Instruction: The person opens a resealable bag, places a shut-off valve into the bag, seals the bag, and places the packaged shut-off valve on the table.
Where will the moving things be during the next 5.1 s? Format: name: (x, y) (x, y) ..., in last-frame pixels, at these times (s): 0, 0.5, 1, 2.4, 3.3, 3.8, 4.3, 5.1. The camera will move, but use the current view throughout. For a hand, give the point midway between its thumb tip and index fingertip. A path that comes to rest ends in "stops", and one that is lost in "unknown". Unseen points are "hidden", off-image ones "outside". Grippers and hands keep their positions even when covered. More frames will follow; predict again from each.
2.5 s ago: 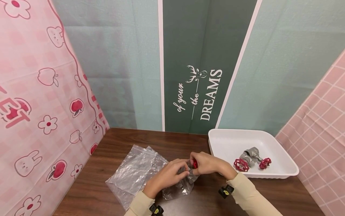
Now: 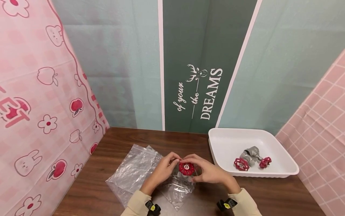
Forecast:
clear resealable plastic bag: (180, 186) (179, 186) (179, 184) (179, 174) (180, 171) (182, 169) stops
left hand: (183, 161) (182, 161) (180, 161) (179, 155) (177, 153) (176, 154) (177, 154) (180, 156)
right hand: (189, 173) (196, 176) (197, 176) (196, 169) (199, 163) (202, 162) (203, 161) (203, 156)

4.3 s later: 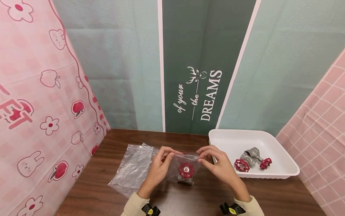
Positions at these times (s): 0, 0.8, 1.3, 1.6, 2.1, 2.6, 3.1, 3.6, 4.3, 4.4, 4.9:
right hand: (203, 162) (203, 157) (192, 156) (186, 159) (185, 159) (183, 158) (182, 158) (183, 158) (183, 158) (182, 158) (188, 158)

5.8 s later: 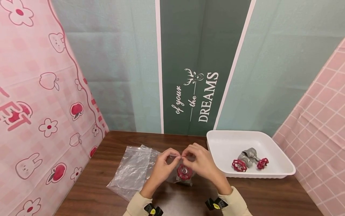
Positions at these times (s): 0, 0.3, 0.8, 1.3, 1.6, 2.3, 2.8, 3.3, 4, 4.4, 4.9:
right hand: (187, 160) (187, 159) (188, 159) (187, 159) (189, 159) (190, 161) (191, 159) (191, 159) (193, 159) (194, 158) (197, 158)

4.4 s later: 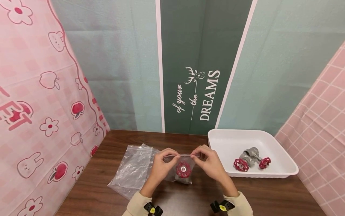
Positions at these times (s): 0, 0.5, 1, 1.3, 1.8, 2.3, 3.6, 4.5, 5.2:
metal shut-off valve with red handwheel: (183, 173) (183, 173) (183, 173) (183, 173) (183, 172) (184, 171) (184, 169) (187, 164) (191, 155)
clear resealable plastic bag: (182, 169) (182, 169) (182, 168) (183, 169) (182, 169) (182, 167) (184, 166) (186, 155) (189, 149)
left hand: (183, 158) (183, 157) (183, 157) (184, 157) (184, 157) (185, 159) (185, 166) (188, 157) (193, 150)
right hand: (195, 158) (198, 158) (198, 158) (193, 159) (190, 159) (190, 157) (189, 167) (193, 165) (200, 154)

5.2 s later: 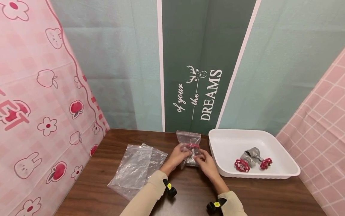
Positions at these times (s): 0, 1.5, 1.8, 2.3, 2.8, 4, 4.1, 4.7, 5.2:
clear resealable plastic bag: (133, 169) (133, 169) (133, 169) (133, 169) (133, 169) (133, 169) (133, 169) (136, 170) (139, 172)
left hand: (194, 151) (188, 149) (181, 149) (165, 148) (149, 148) (128, 154) (128, 154) (130, 155) (135, 157)
right hand: (200, 154) (202, 155) (202, 154) (186, 156) (169, 161) (152, 163) (152, 162) (155, 162) (156, 165)

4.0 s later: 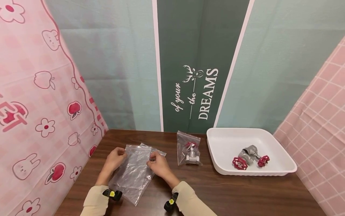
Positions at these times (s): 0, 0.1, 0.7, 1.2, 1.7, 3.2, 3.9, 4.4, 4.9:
clear resealable plastic bag: (132, 169) (132, 169) (135, 170) (138, 172) (144, 171) (172, 169) (177, 166) (176, 170) (174, 169)
left hand: (127, 154) (127, 154) (129, 155) (133, 157) (139, 154) (169, 151) (179, 145) (183, 149) (187, 153)
right hand: (151, 162) (151, 162) (153, 161) (155, 164) (163, 157) (187, 153) stops

